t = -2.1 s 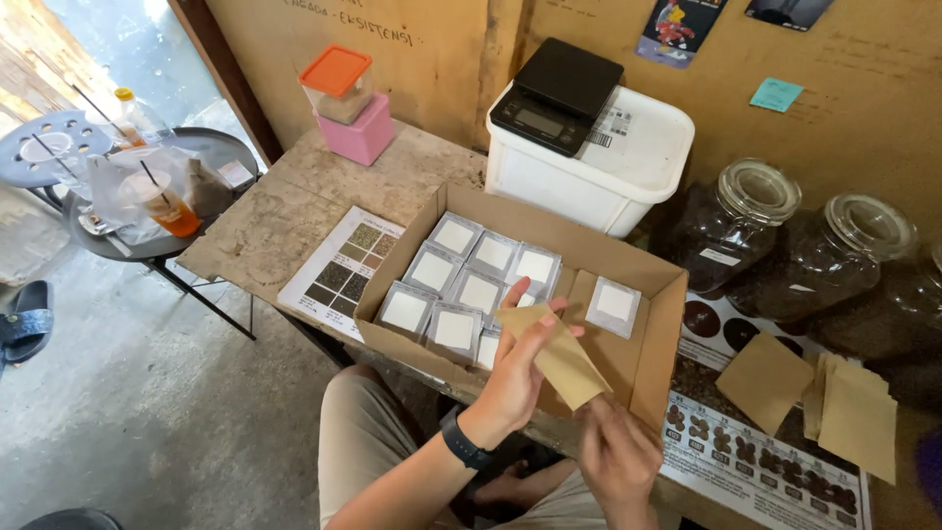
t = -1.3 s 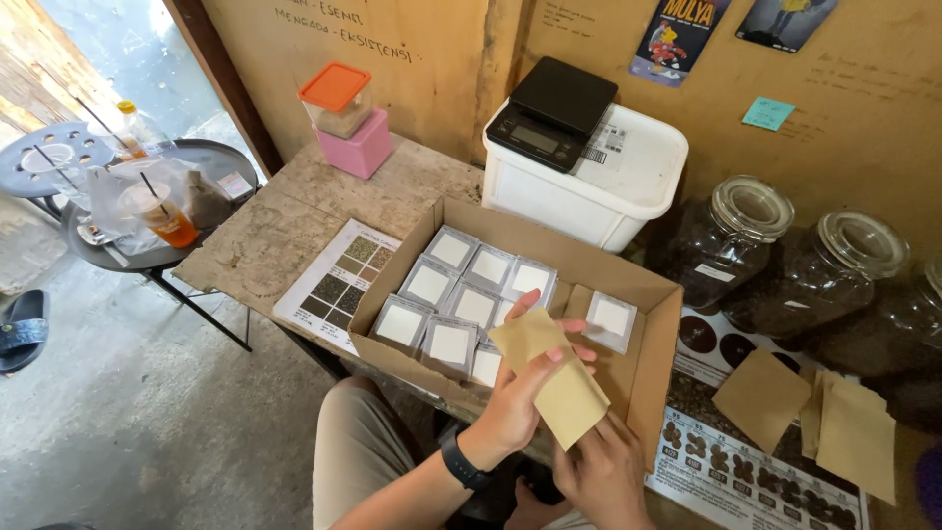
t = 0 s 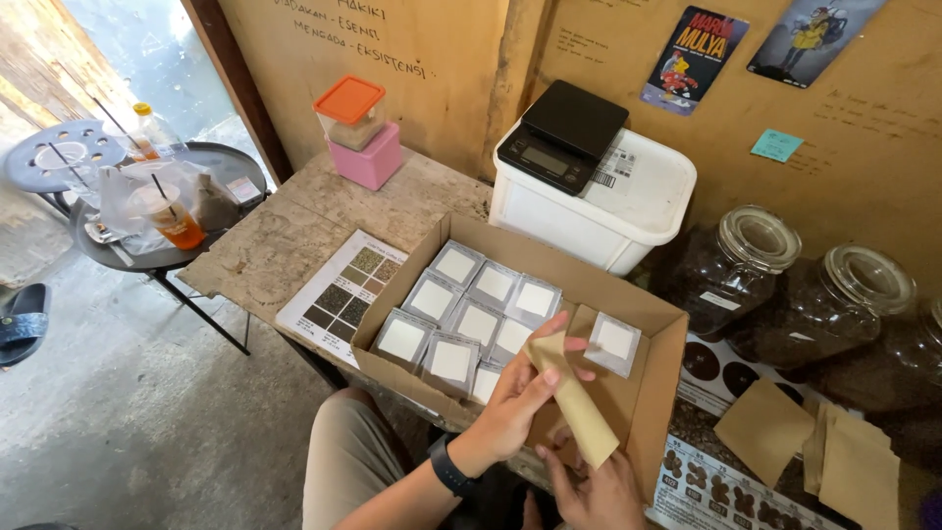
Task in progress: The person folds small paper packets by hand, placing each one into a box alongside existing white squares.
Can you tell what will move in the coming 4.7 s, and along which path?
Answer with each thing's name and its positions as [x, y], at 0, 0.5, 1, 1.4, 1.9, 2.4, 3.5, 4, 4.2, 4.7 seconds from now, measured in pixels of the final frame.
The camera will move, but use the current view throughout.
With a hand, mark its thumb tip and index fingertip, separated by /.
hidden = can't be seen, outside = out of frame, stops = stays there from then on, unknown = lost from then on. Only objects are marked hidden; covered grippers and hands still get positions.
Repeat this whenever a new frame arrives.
brown kraft paper pouch: [574, 399] [578, 397] [573, 397] [577, 398] [525, 370] [432, 304] [447, 289] [468, 290] [469, 286] [467, 294]
left hand: [555, 372]/[574, 327] [577, 387]/[578, 326] [586, 399]/[578, 322] [589, 414]/[575, 324] [536, 374]/[520, 302] [404, 290]/[440, 281] [444, 295]/[454, 277] [504, 326]/[479, 306] [502, 327]/[483, 324] [497, 323]/[484, 321]
right hand: [542, 453]/[557, 442] [537, 451]/[570, 401] [533, 454]/[558, 413] [536, 455]/[554, 436] [530, 462]/[539, 423] [548, 352]/[546, 339] [481, 330]/[470, 308] [494, 320]/[486, 294] [489, 332]/[471, 303] [493, 334]/[477, 305]

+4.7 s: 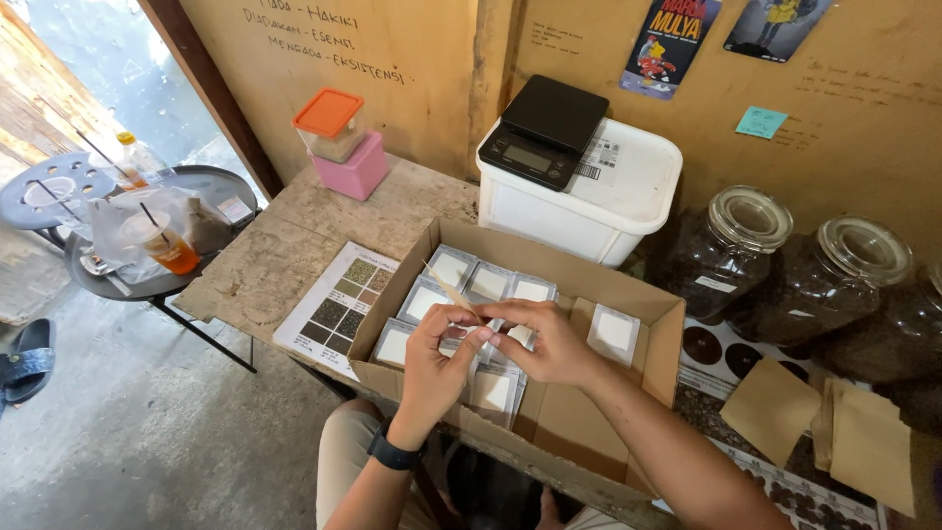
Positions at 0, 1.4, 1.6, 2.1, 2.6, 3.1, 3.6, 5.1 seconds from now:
brown kraft paper pouch: [458, 300] [443, 309] [445, 305] [463, 307] [480, 310] [479, 308] [481, 311] [491, 326]
left hand: [491, 327]/[478, 326] [480, 327]/[479, 333] [481, 327]/[483, 336] [506, 344]/[484, 305] [486, 343]/[472, 277] [487, 339]/[472, 275] [487, 334]/[468, 274] [498, 356]/[489, 295]
right hand: [488, 339]/[468, 311] [484, 323]/[467, 314] [486, 321]/[478, 307] [502, 301]/[497, 300] [500, 312]/[495, 303] [500, 317]/[492, 312] [497, 314]/[484, 310] [513, 351]/[494, 342]

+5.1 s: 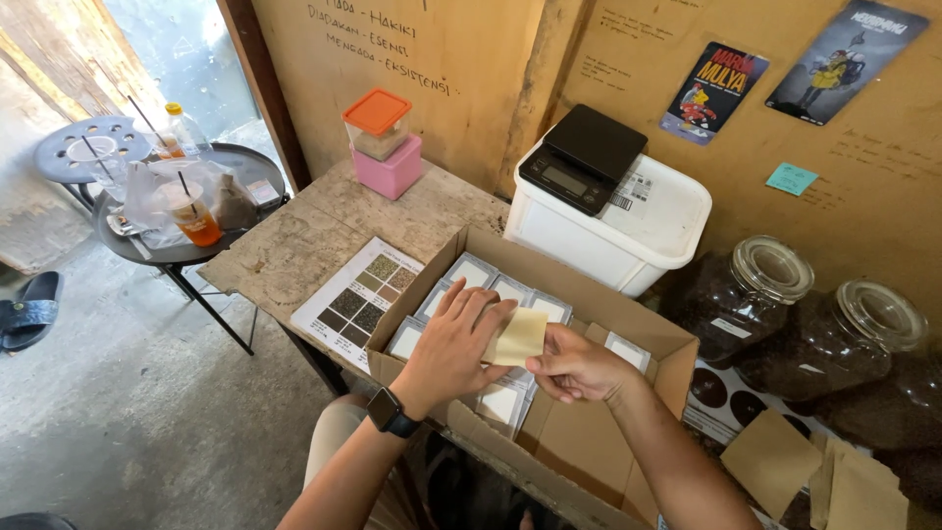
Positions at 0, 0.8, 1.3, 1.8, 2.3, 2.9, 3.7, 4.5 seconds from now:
brown kraft paper pouch: [511, 336] [510, 334] [497, 319] [503, 319] [499, 314] stops
white square sachet: [549, 308] [549, 308] [549, 308] [544, 311] [544, 312] [555, 285] [549, 299] [548, 309]
left hand: [515, 366]/[515, 305] [511, 366]/[514, 307] [507, 345]/[493, 290] [519, 346]/[497, 291] [515, 346]/[489, 286] [507, 339]/[485, 280] stops
right hand: [529, 364]/[509, 353] [519, 366]/[507, 355] [556, 291]/[552, 293] [539, 342]/[541, 317] [554, 311]/[560, 314] [575, 295]/[574, 269] [551, 300]/[556, 283] [554, 314]/[555, 282]

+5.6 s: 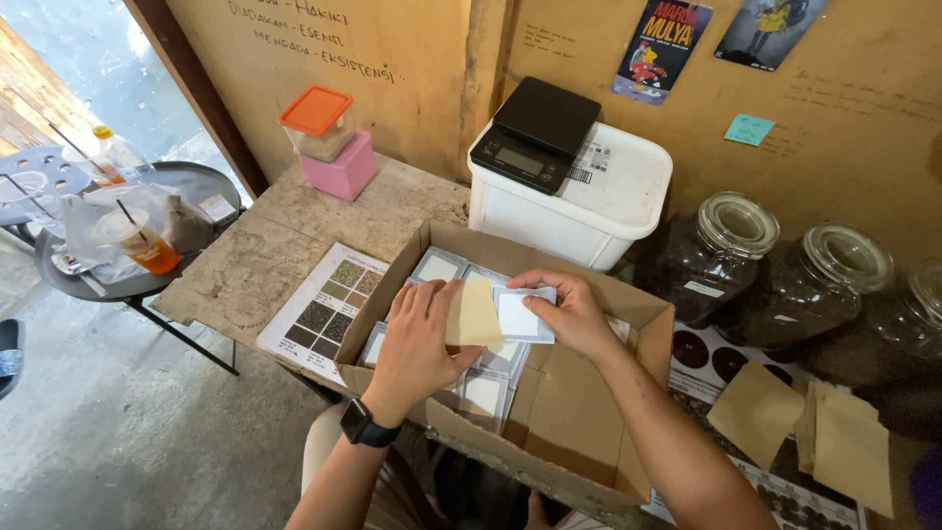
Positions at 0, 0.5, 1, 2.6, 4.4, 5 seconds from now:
brown kraft paper pouch: [471, 314] [472, 311] [469, 307] [452, 396] [533, 412] [664, 510]
white square sachet: [523, 314] [515, 302] [503, 296] [478, 446] hidden hidden
left hand: [479, 351]/[460, 281] [480, 350]/[460, 281] [479, 345]/[455, 277] [431, 354]/[451, 341] [509, 364]/[541, 360] [608, 437]/[669, 447]
right hand: [525, 304]/[510, 285] [513, 304]/[516, 260] [504, 304]/[504, 288] [489, 464]/[487, 440] outside outside

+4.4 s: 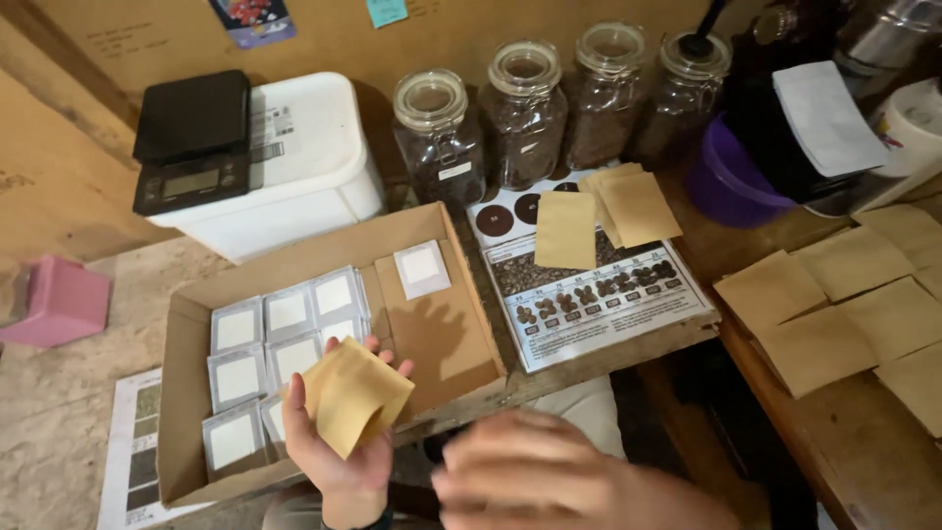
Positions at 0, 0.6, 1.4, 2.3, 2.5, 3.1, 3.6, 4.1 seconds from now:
brown kraft paper pouch: [355, 395] [471, 394] [533, 419] [735, 398] [793, 371] [776, 289] [768, 284] [775, 273]
left hand: [292, 379]/[337, 345] [400, 373]/[456, 337] [517, 416]/[514, 400] [487, 364]/[482, 367] [434, 352]/[428, 346] [440, 357]/[420, 342] [439, 355]/[422, 344] [443, 355]/[426, 349]
right hand: outside/[442, 509] [542, 419]/[519, 410] [561, 438]/[573, 429] [769, 402]/[755, 395] [824, 395]/[820, 378] [810, 301]/[836, 288] [778, 291]/[797, 277] [726, 293]/[751, 272]

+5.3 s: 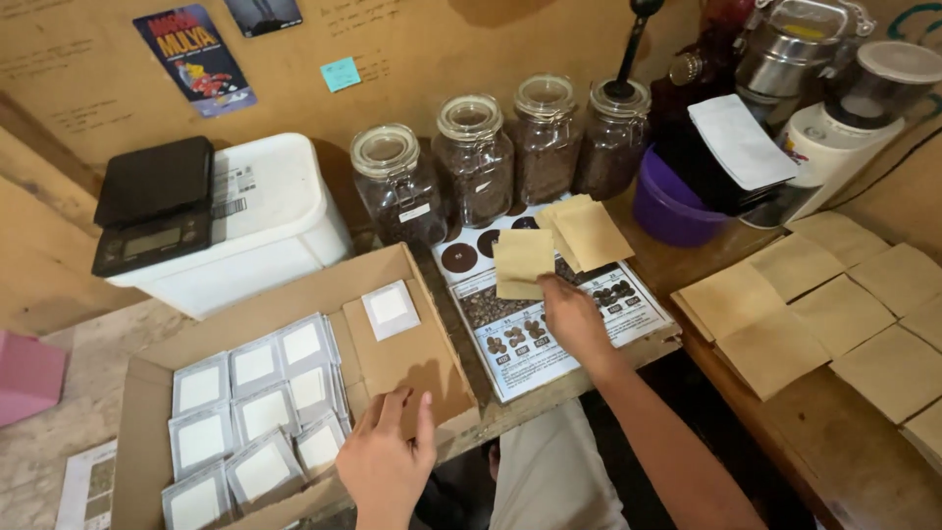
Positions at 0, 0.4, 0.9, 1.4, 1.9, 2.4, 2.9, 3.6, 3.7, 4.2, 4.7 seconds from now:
brown kraft paper pouch: [524, 261] [528, 270] [393, 341] [343, 376] [320, 387] [321, 393] [344, 402] [310, 404] [311, 404] [289, 430] [285, 437]
left hand: [425, 398]/[413, 394] [430, 405]/[416, 401] [343, 404]/[297, 359] [296, 415]/[259, 400] [370, 409]/[355, 408] [361, 408]/[364, 417] [357, 412]/[360, 425] [341, 413]/[349, 420] [343, 411]/[350, 416] [239, 420]/[253, 383] [243, 422]/[251, 379]
right hand: [553, 297]/[540, 283] [571, 277]/[566, 272] [465, 322]/[449, 316] [382, 363]/[380, 351] [370, 420]/[352, 396] [375, 411]/[359, 389] [378, 395]/[361, 390] [374, 416]/[351, 399] [365, 405]/[344, 402] [332, 455]/[328, 452] [316, 487]/[328, 480]

